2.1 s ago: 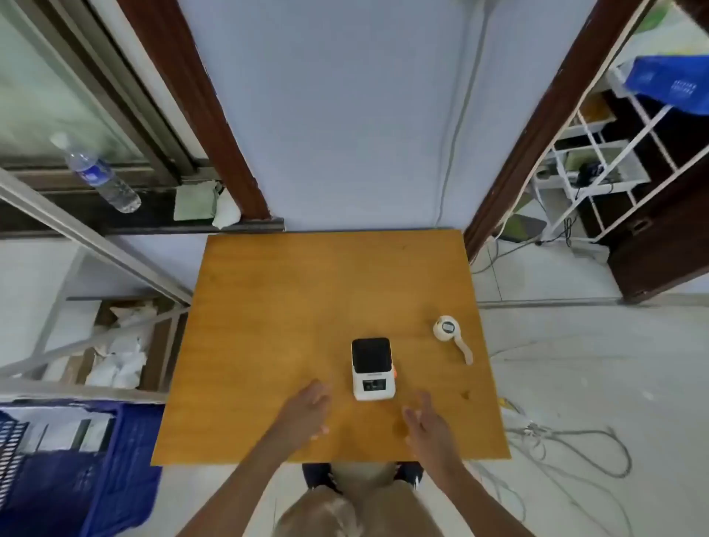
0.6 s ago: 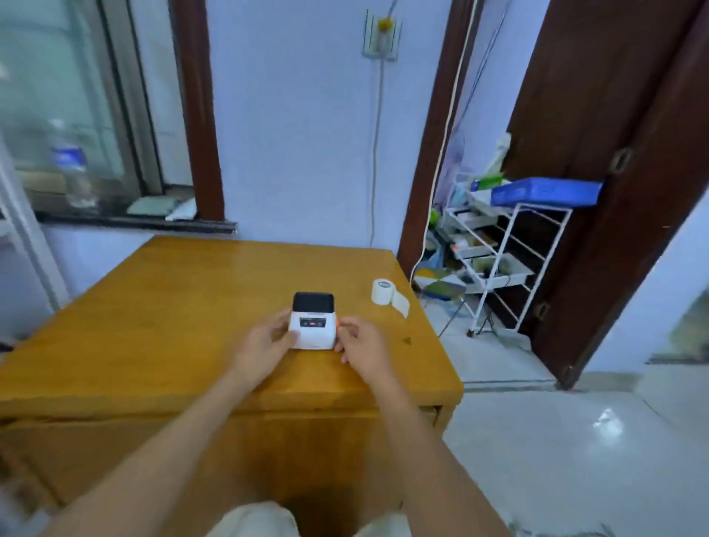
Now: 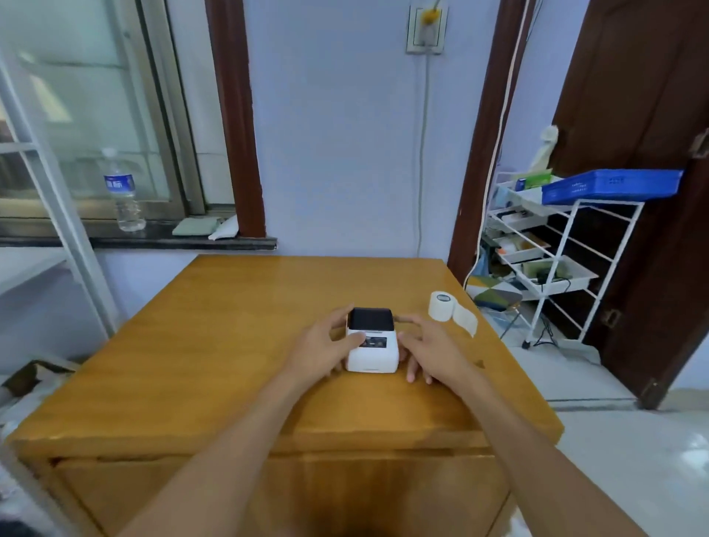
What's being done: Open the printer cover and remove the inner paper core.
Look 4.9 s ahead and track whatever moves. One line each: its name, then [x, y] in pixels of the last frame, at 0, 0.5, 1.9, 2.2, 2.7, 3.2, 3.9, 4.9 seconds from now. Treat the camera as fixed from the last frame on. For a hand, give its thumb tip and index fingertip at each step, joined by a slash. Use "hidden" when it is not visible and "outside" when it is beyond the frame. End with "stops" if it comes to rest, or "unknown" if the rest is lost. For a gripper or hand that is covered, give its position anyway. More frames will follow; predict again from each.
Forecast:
right hand: [401, 331]/[395, 319] [402, 328]/[394, 316] [396, 342]/[397, 352] [396, 341]/[395, 349] [398, 343]/[396, 348] [396, 343]/[402, 350] [387, 321]/[393, 340] [386, 275]/[396, 349]

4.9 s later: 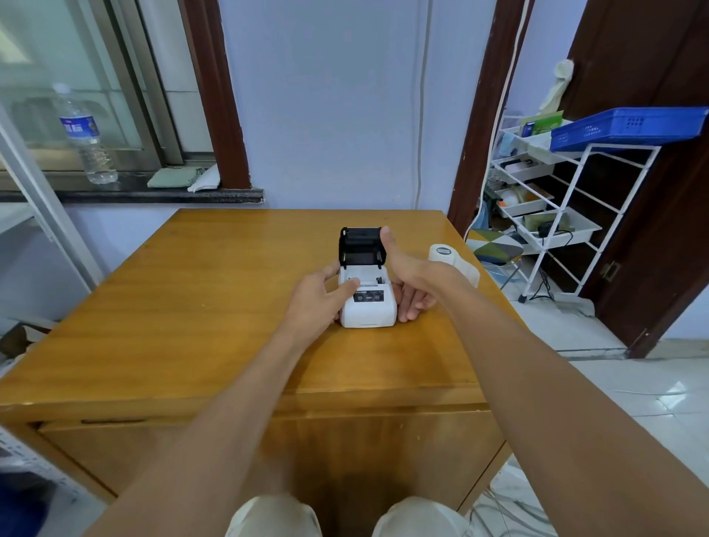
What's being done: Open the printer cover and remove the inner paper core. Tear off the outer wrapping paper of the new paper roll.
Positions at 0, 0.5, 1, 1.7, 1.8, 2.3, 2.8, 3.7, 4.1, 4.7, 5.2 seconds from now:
small white paper core: hidden hidden hidden hidden hidden hidden [391, 254] [413, 279] stops
left hand: [353, 278]/[346, 258] [356, 277]/[343, 256] [353, 279]/[358, 273] [359, 281]/[356, 285] [357, 281]/[356, 284] [356, 281]/[357, 283] [357, 281]/[363, 275] stops
right hand: [381, 225]/[392, 305] [383, 235]/[394, 304] [412, 277]/[406, 296] [355, 278]/[361, 278] [353, 281]/[359, 281] [363, 274]/[366, 275] [396, 256]/[396, 256] [413, 284]/[421, 282] [425, 276]/[429, 291] [429, 260]/[461, 232] [428, 266]/[443, 262]

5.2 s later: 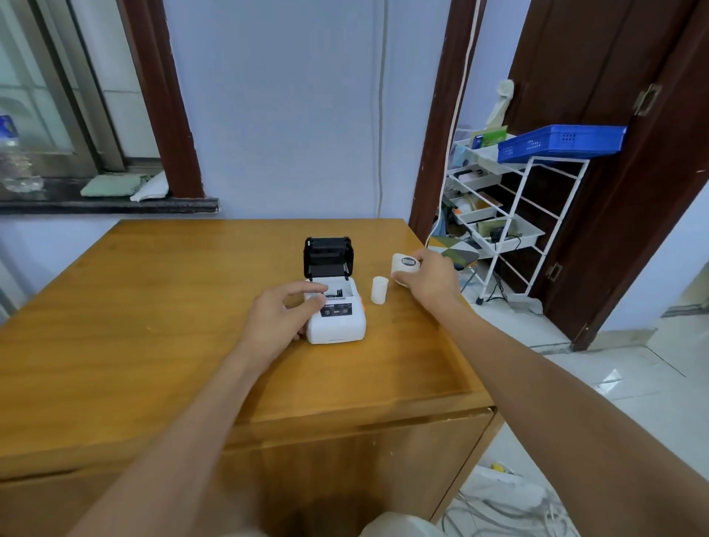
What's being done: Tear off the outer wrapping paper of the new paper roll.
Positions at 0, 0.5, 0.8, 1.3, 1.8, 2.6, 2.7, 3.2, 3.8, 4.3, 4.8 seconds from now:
white label paper roll: [405, 268] [392, 316] [341, 368] [334, 375] [333, 361] [376, 394] [376, 396] [387, 432] [390, 410] [413, 417] [400, 393]
left hand: [320, 295]/[325, 287] [336, 297]/[323, 286] [357, 377]/[355, 368] [343, 383]/[347, 366] [340, 351]/[323, 341] [388, 420]/[390, 349] [391, 425]/[394, 352] [368, 421]/[400, 394] [367, 406]/[398, 383] [392, 406]/[417, 369] [367, 379]/[417, 361]
right hand: [394, 276]/[408, 271] [382, 336]/[383, 308] [335, 400]/[338, 333] [378, 408]/[384, 416] [403, 427]/[423, 455] [394, 424]/[386, 368] [388, 428]/[391, 371] [394, 464]/[372, 418] [388, 438]/[388, 380] [425, 469]/[400, 395] [384, 478]/[392, 356]

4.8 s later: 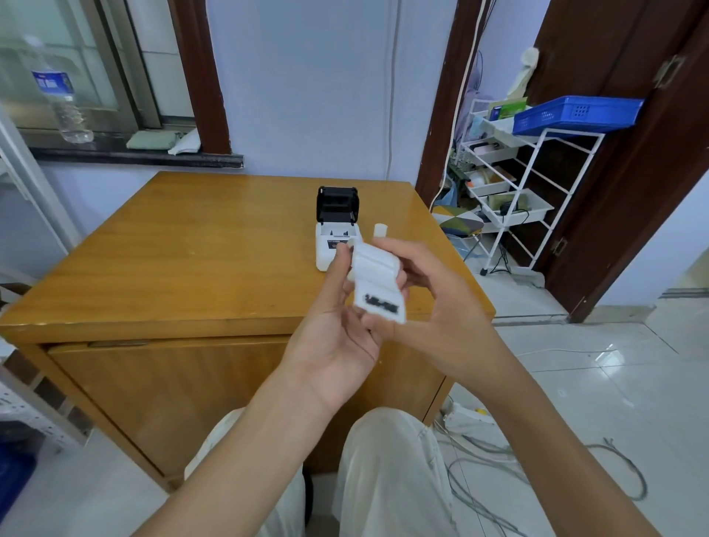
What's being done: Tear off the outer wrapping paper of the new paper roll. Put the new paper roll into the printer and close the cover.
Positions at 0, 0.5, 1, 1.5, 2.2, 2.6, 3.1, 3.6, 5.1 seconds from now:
white label paper roll: [376, 269] [380, 272] [391, 236] [360, 200] [339, 229] stops
left hand: [353, 254]/[389, 249] [364, 262]/[393, 281] [319, 246]/[319, 253] [334, 233]/[336, 234] [323, 232]/[322, 236] [324, 231]/[316, 218] [326, 232]/[311, 218] [320, 231]/[314, 223] [329, 242]/[308, 222]
right hand: [362, 324]/[373, 248] [388, 277]/[381, 262] [396, 235]/[390, 236] [359, 201]/[364, 209] [341, 230]/[342, 228] [341, 232]/[345, 224] [346, 223]/[341, 218] [355, 233]/[339, 226] [352, 208]/[340, 188]

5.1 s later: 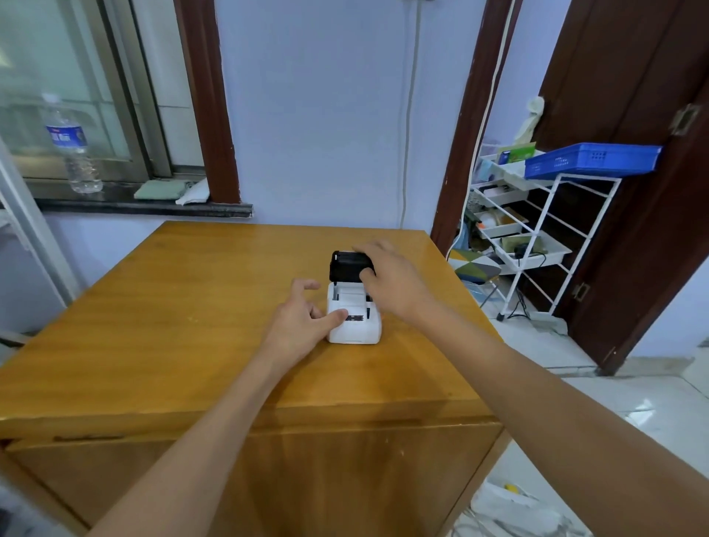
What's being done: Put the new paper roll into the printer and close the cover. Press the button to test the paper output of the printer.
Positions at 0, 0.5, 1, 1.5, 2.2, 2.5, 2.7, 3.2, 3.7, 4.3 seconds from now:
left hand: [344, 308]/[320, 284] [343, 307]/[323, 287] [343, 305]/[329, 289] [327, 308]/[332, 295] [335, 306]/[328, 296] [333, 303]/[326, 298] [334, 302]/[327, 297] [335, 300]/[329, 282] [338, 303]/[326, 279] [351, 313]/[335, 275]
right hand: [369, 270]/[356, 247] [376, 301]/[353, 282] [353, 294]/[353, 271] [355, 301]/[357, 288] [348, 298]/[363, 283] [348, 257]/[343, 251] [354, 297]/[349, 279] [356, 292]/[351, 274] [374, 299]/[379, 288] [373, 303]/[377, 289]

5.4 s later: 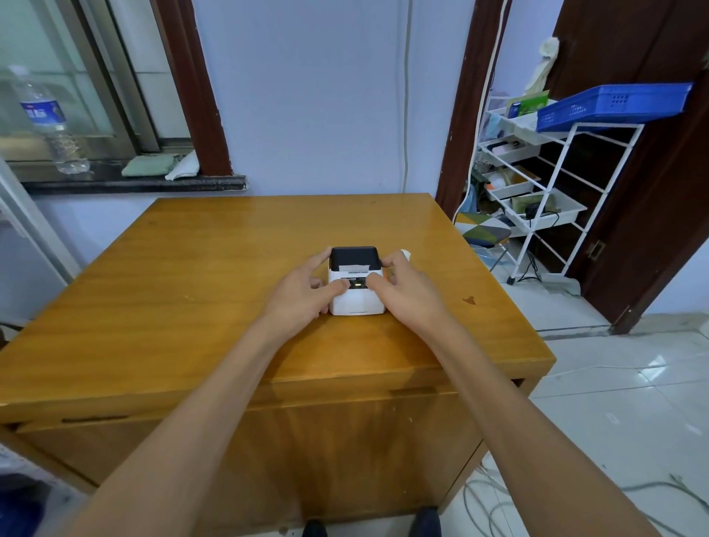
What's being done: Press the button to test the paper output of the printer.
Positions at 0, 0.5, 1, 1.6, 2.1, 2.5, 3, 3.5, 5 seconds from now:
left hand: [345, 280]/[330, 244] [345, 278]/[329, 243] [346, 278]/[330, 248] [351, 289]/[332, 251] [353, 289]/[332, 251] [352, 288]/[331, 251] [351, 289]/[332, 251] [352, 289]/[332, 252] [348, 293]/[331, 268]

